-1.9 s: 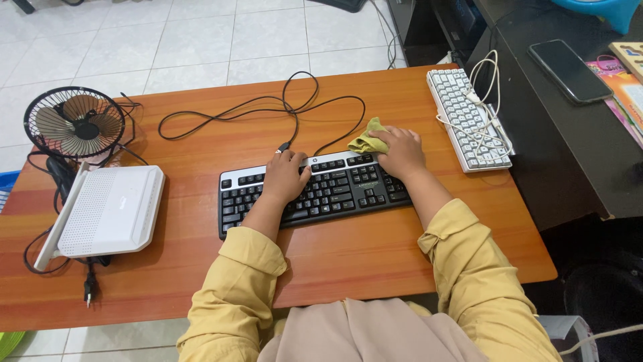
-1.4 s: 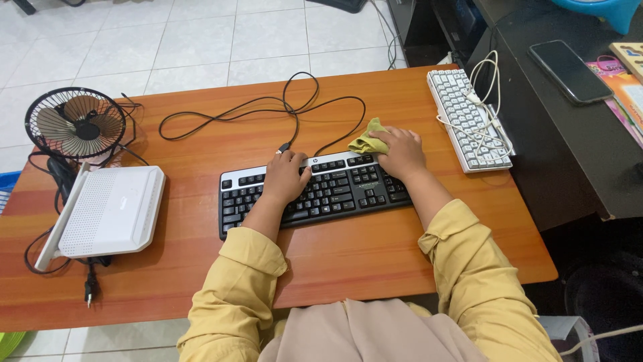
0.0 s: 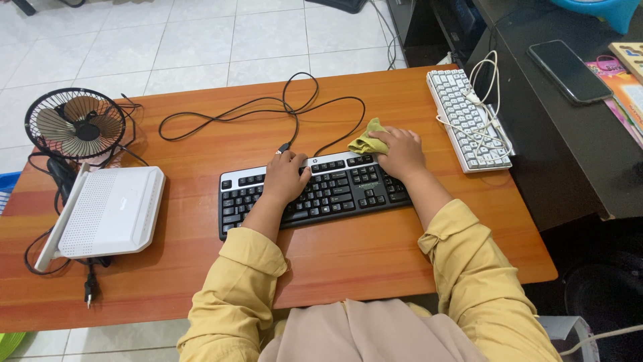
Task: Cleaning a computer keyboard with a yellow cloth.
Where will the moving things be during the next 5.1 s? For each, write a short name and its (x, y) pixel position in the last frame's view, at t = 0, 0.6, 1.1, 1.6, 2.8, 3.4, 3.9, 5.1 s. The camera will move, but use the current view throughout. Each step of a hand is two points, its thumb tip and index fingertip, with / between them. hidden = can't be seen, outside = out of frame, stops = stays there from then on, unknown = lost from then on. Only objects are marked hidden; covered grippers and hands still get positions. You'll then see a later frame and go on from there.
yellow cloth: (370, 139) (362, 146) (314, 203) stops
right hand: (378, 154)/(370, 134) (374, 157)/(363, 141) (327, 215)/(306, 204) stops

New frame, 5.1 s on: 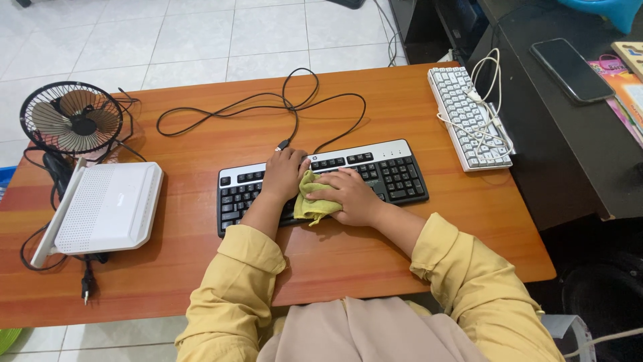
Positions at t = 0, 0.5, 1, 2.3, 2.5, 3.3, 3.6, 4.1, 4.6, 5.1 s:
yellow cloth: (315, 197) (317, 199) (316, 201) (317, 202) (317, 202) (316, 202) (316, 202) (316, 202) (316, 202) (342, 178)
left hand: (308, 160)/(302, 155) (309, 163)/(304, 158) (312, 165)/(307, 159) (312, 165)/(307, 158) (313, 165)/(307, 159) (312, 166)/(307, 159) (312, 166)/(306, 159) (312, 167)/(307, 159) (311, 167)/(306, 160) (312, 177)/(305, 158)
right hand: (326, 211)/(308, 198) (329, 212)/(310, 199) (327, 213)/(312, 199) (327, 213)/(313, 200) (328, 214)/(312, 201) (327, 215)/(311, 202) (329, 214)/(311, 202) (329, 215)/(311, 203) (328, 214)/(311, 202) (361, 194)/(344, 174)

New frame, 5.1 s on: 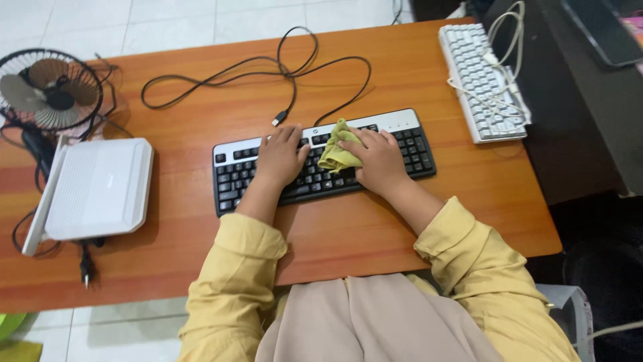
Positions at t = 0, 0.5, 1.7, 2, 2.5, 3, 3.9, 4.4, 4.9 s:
yellow cloth: (341, 148) (428, 106) (264, 151) (289, 184) (391, 177) (422, 142) (395, 123) stops
left hand: (308, 147)/(300, 127) (260, 148)/(244, 130) (202, 140)/(219, 131) (219, 142)/(226, 136) (235, 148)/(231, 139) stops
right hand: (361, 165)/(342, 144) (434, 124)/(433, 99) (270, 173)/(247, 151) (307, 199)/(275, 192) (406, 195)/(379, 180) (428, 161)/(416, 136) (401, 144)/(385, 121) (389, 155)/(375, 128) (394, 147)/(383, 123)

